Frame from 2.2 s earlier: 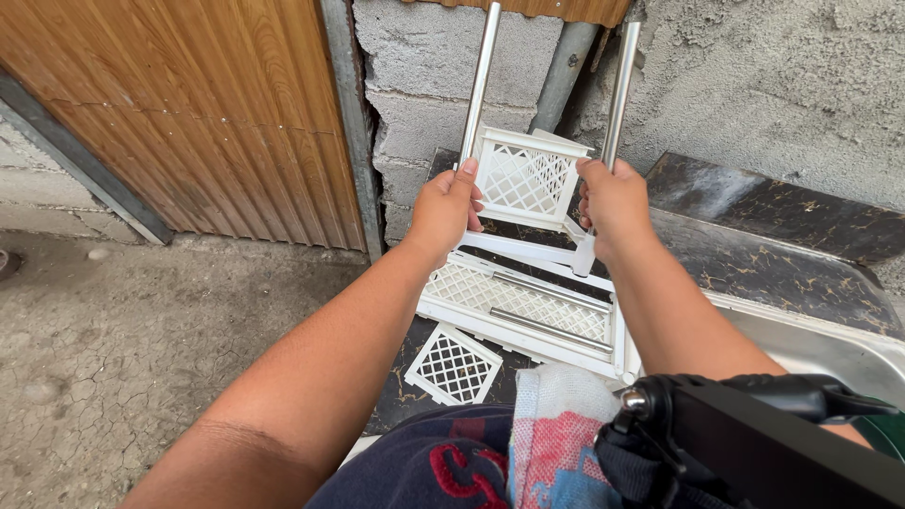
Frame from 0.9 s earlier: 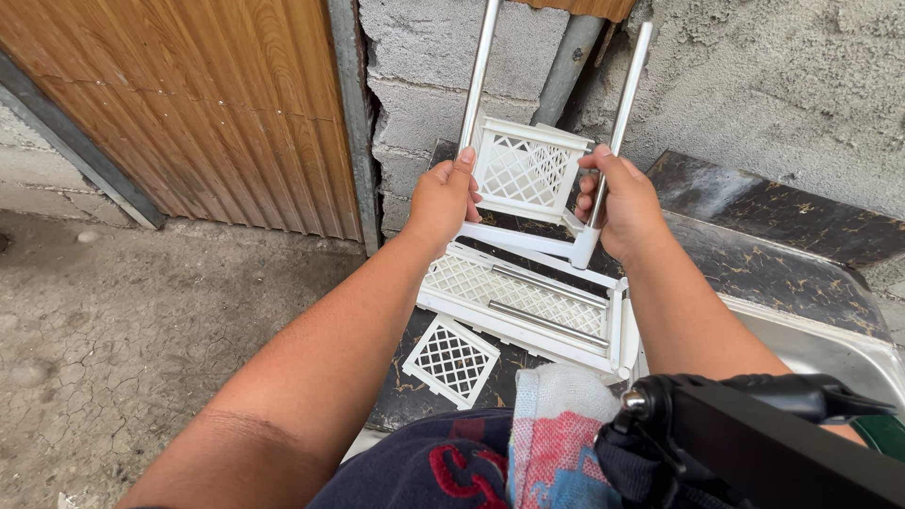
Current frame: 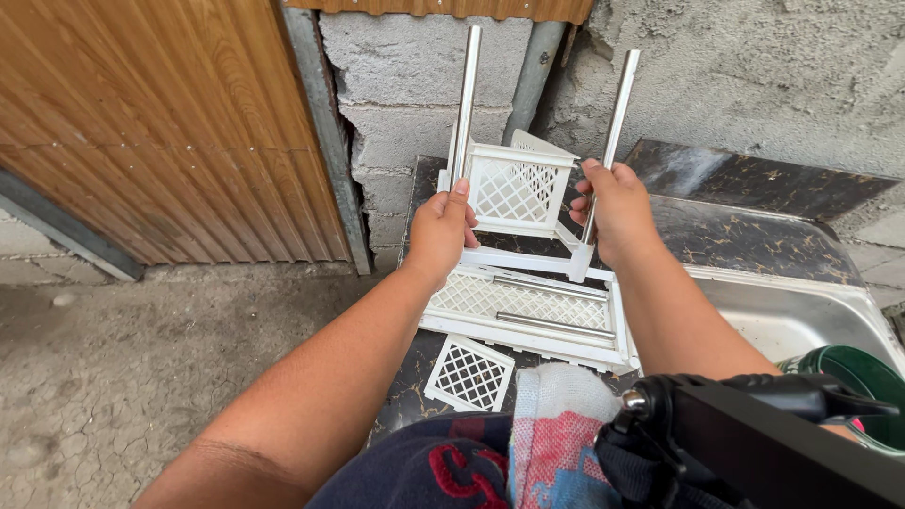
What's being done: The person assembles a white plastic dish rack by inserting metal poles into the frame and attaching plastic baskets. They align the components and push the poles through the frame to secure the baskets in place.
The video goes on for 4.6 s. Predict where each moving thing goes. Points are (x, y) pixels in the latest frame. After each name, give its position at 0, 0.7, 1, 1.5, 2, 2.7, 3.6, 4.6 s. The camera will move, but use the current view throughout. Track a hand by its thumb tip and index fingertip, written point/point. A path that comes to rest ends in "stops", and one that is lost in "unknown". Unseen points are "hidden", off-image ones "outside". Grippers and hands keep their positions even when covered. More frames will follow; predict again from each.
shiny metal pole: (609, 147) (644, 142) (684, 127) (615, 145) (691, 225) (559, 302) (550, 303) (550, 303)
shiny metal pole: (464, 124) (484, 123) (483, 119) (479, 119) (473, 121) (476, 125) (500, 118) (515, 105)
white plastic rack frame with lattice panels: (511, 209) (529, 203) (529, 200) (522, 201) (523, 204) (530, 206) (545, 204) (541, 195)
left hand: (462, 183)/(470, 223) (484, 177)/(489, 217) (484, 174)/(489, 214) (476, 174)/(481, 214) (473, 175)/(478, 215) (470, 184)/(479, 224) (498, 176)/(506, 212) (543, 242)/(520, 212)
right hand: (589, 163)/(587, 174) (612, 164)/(605, 190) (629, 174)/(644, 162) (592, 159)/(595, 190) (683, 231)/(668, 231) (594, 319)/(588, 307) (668, 155)/(670, 145) (494, 143)/(489, 142)

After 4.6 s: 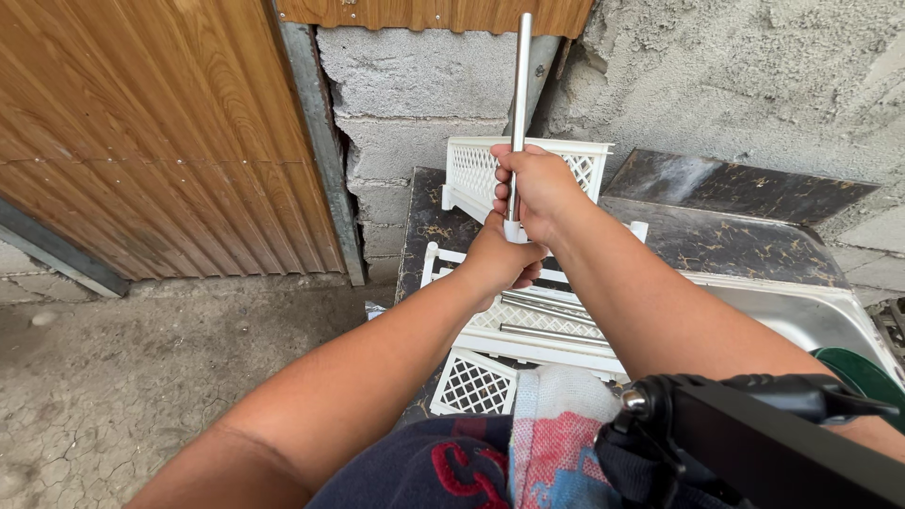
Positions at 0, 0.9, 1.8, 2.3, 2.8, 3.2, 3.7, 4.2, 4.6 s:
shiny metal pole: (519, 119) (516, 127) (499, 142) (484, 134) (487, 138) (491, 137) (498, 141) (495, 136) (488, 135)
left hand: (548, 251)/(524, 222) (544, 250)/(524, 235) (533, 254)/(506, 242) (513, 253)/(487, 230) (523, 252)/(497, 240) (527, 256)/(503, 245) (527, 255)/(500, 239) (528, 259)/(497, 241) (520, 252)/(493, 232)
right hand: (499, 156)/(494, 155) (483, 149)/(497, 154) (468, 159)/(473, 168) (454, 174)/(473, 157) (469, 156)/(463, 170) (456, 155)/(470, 161) (474, 169)/(483, 171) (470, 158)/(481, 184) (463, 168)/(472, 159)

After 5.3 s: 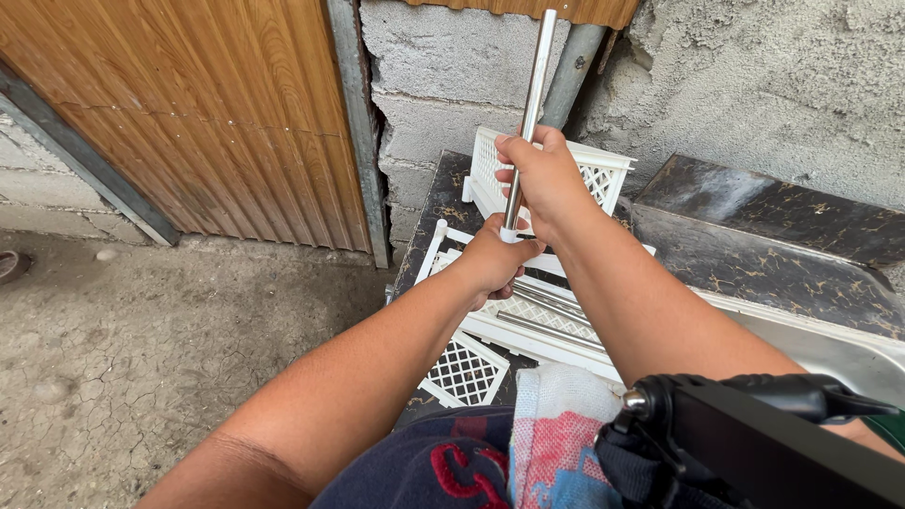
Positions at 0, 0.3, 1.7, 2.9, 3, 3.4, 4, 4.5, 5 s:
shiny metal pole: (530, 120) (528, 119) (525, 125) (526, 128) (524, 128) (526, 127) (529, 124) (528, 130) (539, 141)
right hand: (499, 141)/(510, 142) (502, 128)/(505, 153) (484, 172)/(496, 165) (504, 154)/(499, 157) (500, 157)/(514, 146) (498, 150)/(499, 169) (493, 158)/(501, 161) (504, 159)/(511, 154) (516, 147)/(507, 168)

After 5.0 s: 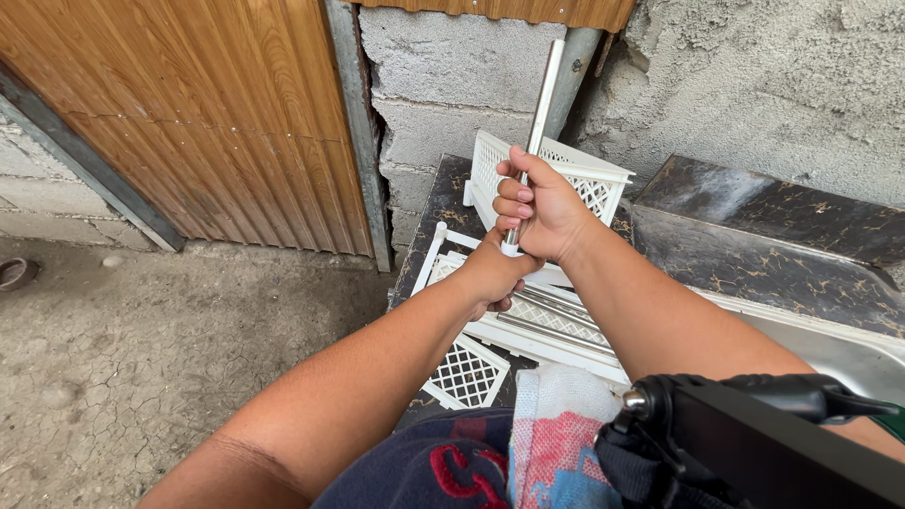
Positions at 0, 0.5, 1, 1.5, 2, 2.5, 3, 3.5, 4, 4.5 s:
shiny metal pole: (534, 143) (522, 130) (521, 127) (528, 133) (524, 132) (519, 129) (524, 134) (524, 133) (524, 137) (518, 117)
left hand: (545, 259)/(515, 235) (541, 258)/(521, 231) (545, 247)/(522, 231) (554, 258)/(525, 244) (539, 258)/(517, 228) (551, 255)/(524, 229) (552, 259)/(525, 235) (548, 259)/(525, 233) (547, 262)/(527, 241) (544, 220)/(526, 219)
right hand: (512, 150)/(504, 170) (489, 160)/(499, 167) (495, 164)/(499, 168) (507, 151)/(512, 190) (485, 168)/(501, 172) (509, 146)/(498, 169) (505, 135)/(512, 173) (491, 166)/(503, 164) (510, 156)/(506, 167) (532, 269)/(538, 246)

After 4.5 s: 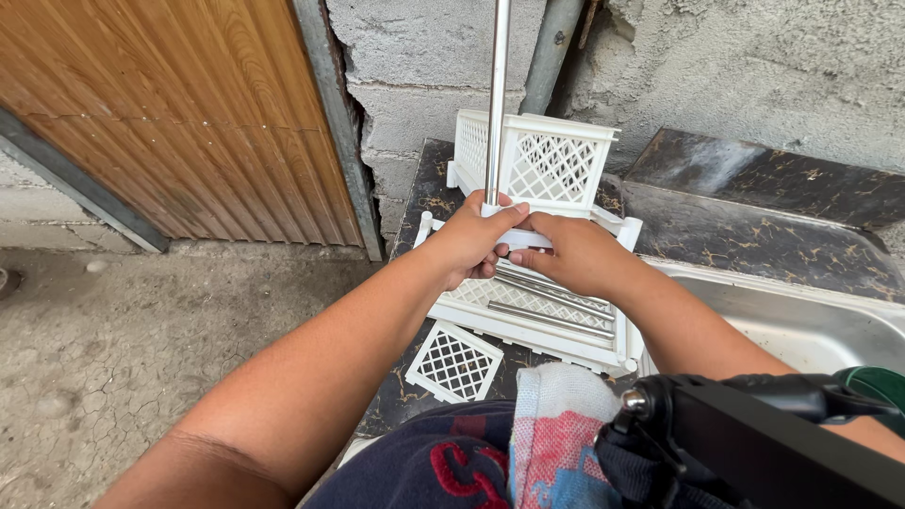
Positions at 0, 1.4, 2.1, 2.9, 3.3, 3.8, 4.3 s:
shiny metal pole: (496, 99) (485, 120) (534, 119) (530, 128) (523, 127) (523, 140) (528, 143)
white plastic rack frame with lattice panels: (547, 189) (546, 196) (561, 193) (561, 196) (555, 198) (549, 209) (553, 210)
left hand: (526, 207)/(509, 206) (504, 132)/(506, 161) (532, 120)/(539, 146) (538, 150)/(531, 161) (544, 165)/(535, 185) (553, 183)/(527, 169) (548, 174)/(540, 177)
right hand: (516, 259)/(522, 234) (492, 269)/(506, 247) (487, 252)/(525, 255) (496, 258)/(525, 265) (480, 261)/(511, 261) (489, 276)/(505, 275) (478, 270)/(512, 279)

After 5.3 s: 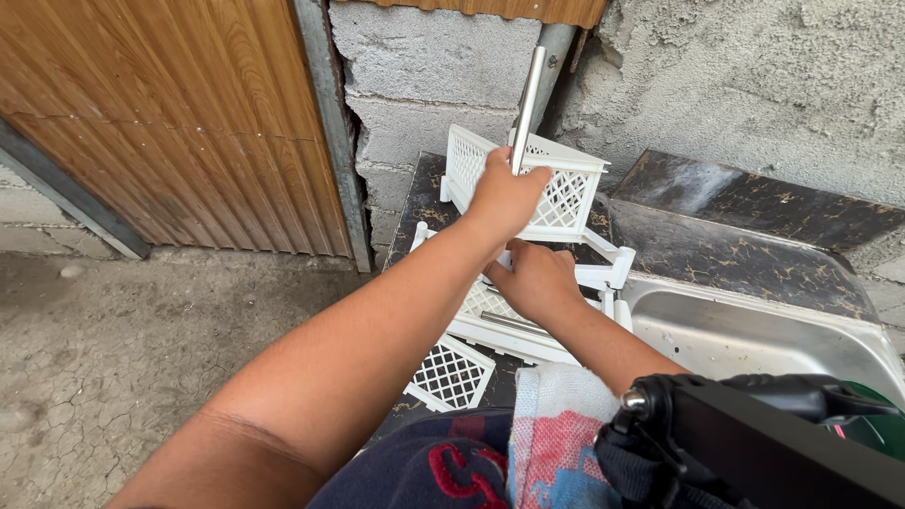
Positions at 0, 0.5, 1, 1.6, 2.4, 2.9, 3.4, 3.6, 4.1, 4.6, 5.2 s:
shiny metal pole: (518, 148) (513, 147) (516, 131) (528, 127) (534, 133) (520, 136) (515, 150) (519, 151) (514, 156) (513, 149) (517, 161)
left hand: (545, 173)/(510, 153) (533, 178)/(541, 191) (548, 169)/(511, 155) (557, 176)/(501, 143) (565, 175)/(495, 143) (544, 165)/(506, 155) (543, 162)/(528, 168) (545, 163)/(535, 175) (535, 172)/(526, 181) (551, 183)/(507, 149) (536, 179)/(536, 190)
right hand: (483, 266)/(512, 272) (470, 270)/(503, 278) (490, 263)/(507, 260) (491, 258)/(505, 252) (482, 256)/(500, 251) (477, 262)/(507, 268) (470, 272)/(499, 273) (471, 271)/(502, 279) (472, 276)/(503, 264) (488, 276)/(505, 268) (473, 277)/(501, 272)

